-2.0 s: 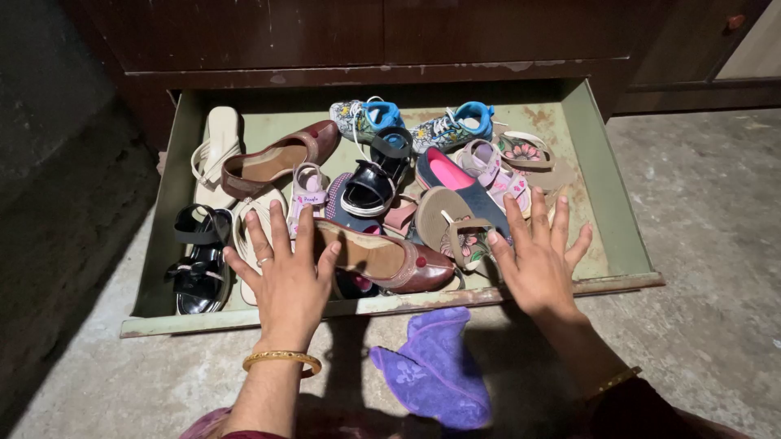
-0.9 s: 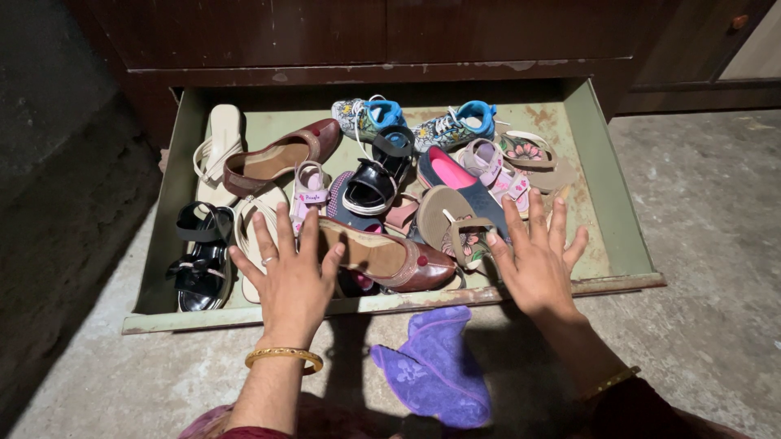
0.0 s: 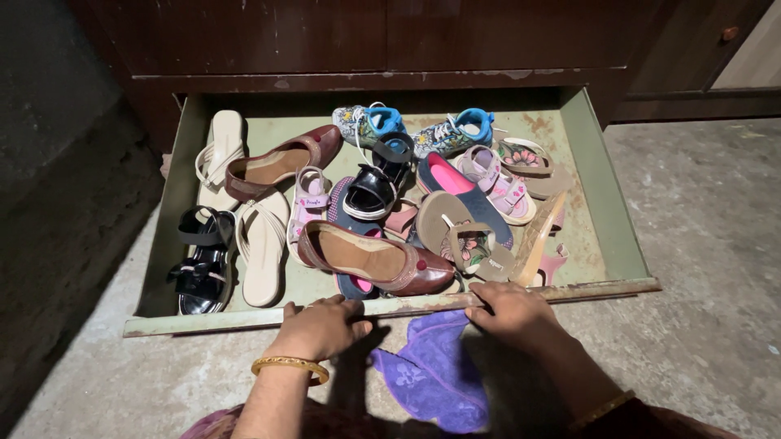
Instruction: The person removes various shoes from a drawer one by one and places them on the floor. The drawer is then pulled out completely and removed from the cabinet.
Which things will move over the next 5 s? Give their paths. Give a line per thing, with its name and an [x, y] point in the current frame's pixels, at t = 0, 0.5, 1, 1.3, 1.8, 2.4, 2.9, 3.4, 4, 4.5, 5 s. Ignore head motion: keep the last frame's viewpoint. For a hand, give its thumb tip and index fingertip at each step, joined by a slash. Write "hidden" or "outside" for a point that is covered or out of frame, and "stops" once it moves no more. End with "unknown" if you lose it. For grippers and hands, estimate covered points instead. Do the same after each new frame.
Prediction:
left hand: [368, 327]/[359, 303] [367, 337]/[356, 307] [367, 333]/[355, 304] [366, 332]/[354, 302] [364, 332]/[354, 301] [361, 341]/[351, 298] stops

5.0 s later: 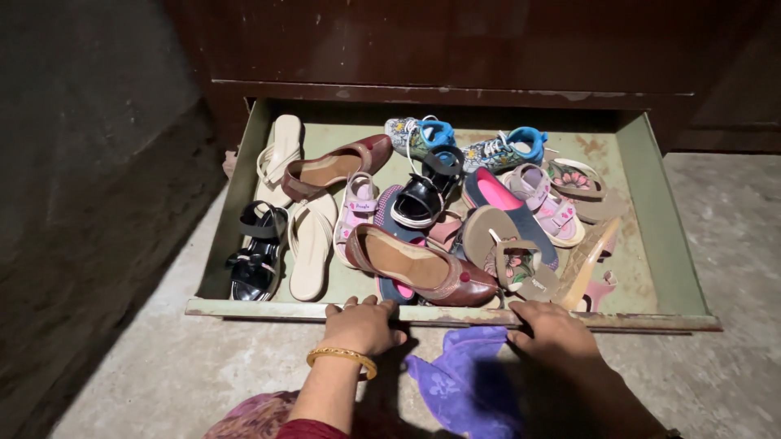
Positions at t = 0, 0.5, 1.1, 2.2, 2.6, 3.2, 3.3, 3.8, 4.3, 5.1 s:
maroon pointed flat shoe: [421, 266] [421, 266] [421, 266] [421, 266] [421, 266] [421, 266] [421, 266] [419, 265] [505, 207] outside
beige floral flip-flop: [509, 255] [509, 255] [509, 255] [509, 255] [509, 255] [509, 255] [509, 255] [509, 252] [589, 224] outside
left hand: [404, 342]/[393, 304] [403, 340]/[393, 304] [403, 337]/[392, 305] [404, 338]/[392, 307] [408, 317]/[397, 292] [446, 275]/[434, 239] [453, 270]/[439, 239] [472, 277]/[459, 241] [550, 249]/[540, 185] outside
right hand: [513, 337]/[517, 302] [512, 334]/[516, 302] [509, 327]/[513, 305] [508, 328]/[512, 305] [506, 316]/[511, 297] [511, 262]/[531, 223] [511, 264]/[526, 225] [520, 250]/[523, 240] [600, 219]/[609, 205] outside

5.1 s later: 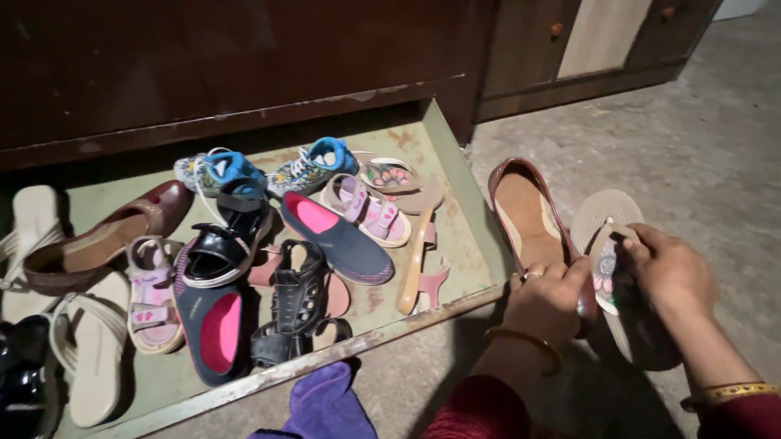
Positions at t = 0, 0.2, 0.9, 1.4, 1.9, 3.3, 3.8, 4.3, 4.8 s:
maroon pointed flat shoe: [539, 238] [560, 253] [566, 300] [549, 302] [551, 302] [554, 320] stops
beige floral flip-flop: [620, 276] [643, 292] [661, 329] [637, 344] [633, 343] [641, 350] stops
small black closed-toe sandal: [298, 289] [298, 289] [298, 289] [298, 289] [298, 289] [298, 289] [293, 271] [295, 273] [342, 232]
left hand: [575, 295]/[586, 259] [590, 306]/[604, 282] [587, 346]/[587, 348] [573, 329]/[572, 325] [568, 345]/[576, 323] [309, 311]/[309, 270] [300, 302]/[289, 263] [291, 280]/[292, 268] [342, 242]/[334, 234]
right hand: [629, 242]/[636, 227] [653, 258]/[661, 244] [673, 309]/[683, 297] [657, 331]/[665, 311] [636, 319]/[644, 290] [347, 302]/[343, 254] [316, 318]/[307, 264] [315, 311]/[311, 245] [335, 255]/[360, 211]

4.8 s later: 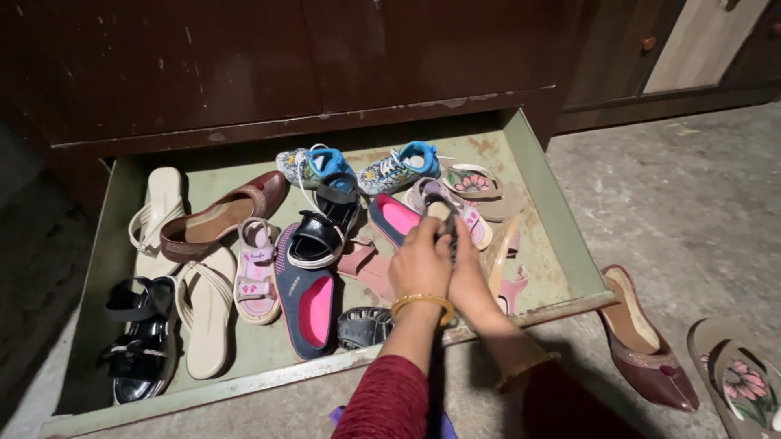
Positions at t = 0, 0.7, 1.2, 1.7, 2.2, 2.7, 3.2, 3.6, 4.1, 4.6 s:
small black closed-toe sandal: [439, 229] [603, 230] [699, 258] [675, 293] [672, 296] [677, 303] stops
navy slip-on shoe with pink lining: [406, 229] [406, 229] [406, 229] [406, 229] [406, 229] [406, 229] [406, 229] [406, 229] [418, 248] [420, 252]
left hand: [445, 237]/[438, 229] [589, 266]/[588, 219] [666, 284]/[664, 238] [660, 292]/[663, 252] [622, 294]/[617, 254] [535, 302]/[516, 271] [480, 305]/[463, 277] [441, 274]/[438, 240] [430, 263]/[422, 227] [437, 265]/[422, 233]
right hand: [430, 250]/[457, 211] [603, 249]/[637, 217] [705, 267]/[736, 246] [693, 304]/[697, 298] [685, 306]/[691, 286] [574, 287]/[581, 262] [495, 296]/[510, 264] [490, 294]/[509, 264] [489, 289]/[504, 265] [490, 287]/[503, 283]

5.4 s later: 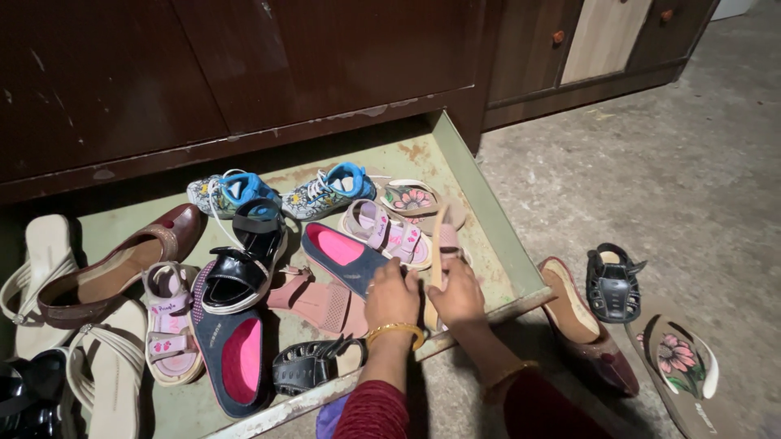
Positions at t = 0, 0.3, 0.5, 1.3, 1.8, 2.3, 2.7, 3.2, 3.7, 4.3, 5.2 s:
dusty pink strap sandal: [444, 259] [422, 250] [427, 259] [638, 242] [747, 318] [768, 351] outside [749, 347] stops
navy slip-on shoe with pink lining: [353, 262] [353, 262] [353, 262] [353, 262] [353, 262] [353, 262] [353, 262] [353, 262] [353, 262] [361, 267] [377, 283]
lilac child's sandal: [388, 234] [388, 234] [388, 234] [388, 234] [388, 234] [388, 234] [388, 234] [388, 234] [388, 234] [388, 234] [406, 262]
left hand: [413, 272]/[395, 258] [425, 257]/[420, 262] [420, 261]/[419, 264] [598, 269]/[585, 244] [719, 334]/[686, 287] [741, 365]/[715, 317] [706, 359]/[676, 307] [501, 291]/[481, 262] [399, 279]/[381, 254] [373, 278]/[350, 245] [369, 277]/[363, 267]
right hand: [429, 288]/[445, 265] [427, 286]/[427, 265] [464, 271]/[459, 252] [645, 270]/[636, 260] [750, 347]/[751, 335] [772, 391]/outside outside [559, 263]/[569, 235] [448, 271]/[453, 243] [415, 288]/[417, 259] [404, 307]/[419, 270]

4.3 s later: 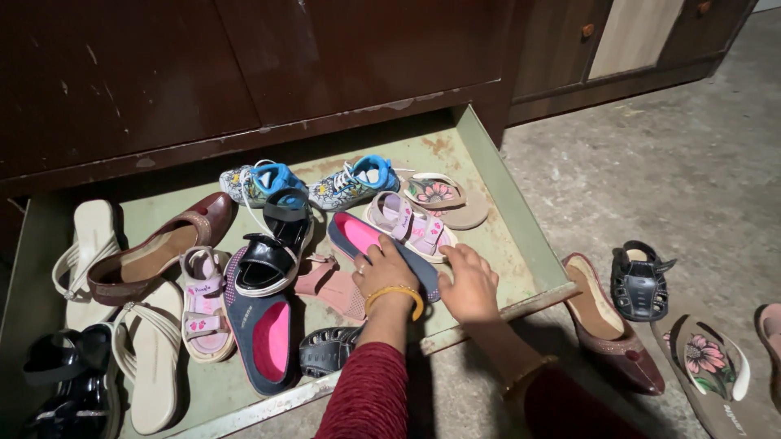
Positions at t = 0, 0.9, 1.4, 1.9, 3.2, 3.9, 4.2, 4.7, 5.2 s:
navy slip-on shoe with pink lining: [384, 256] [399, 272] [391, 264] [396, 260] [414, 279] [560, 207] [626, 231] [712, 261] [702, 271]
lilac child's sandal: [411, 227] [431, 252] [433, 272] stops
left hand: [400, 266]/[378, 233] [397, 264]/[390, 254] [394, 250]/[383, 236] [369, 236]/[345, 233] [338, 272]/[330, 268] [430, 277]/[407, 260] [491, 277]/[465, 242] [579, 275]/[562, 230] [587, 283]/[570, 237]
right hand: [441, 277]/[443, 249] [429, 295]/[444, 260] [416, 292]/[422, 267] [427, 279]/[417, 278] [475, 265]/[466, 249] [635, 230]/[628, 228] [695, 257]/[689, 251] [761, 291]/[765, 290] [742, 312]/outside

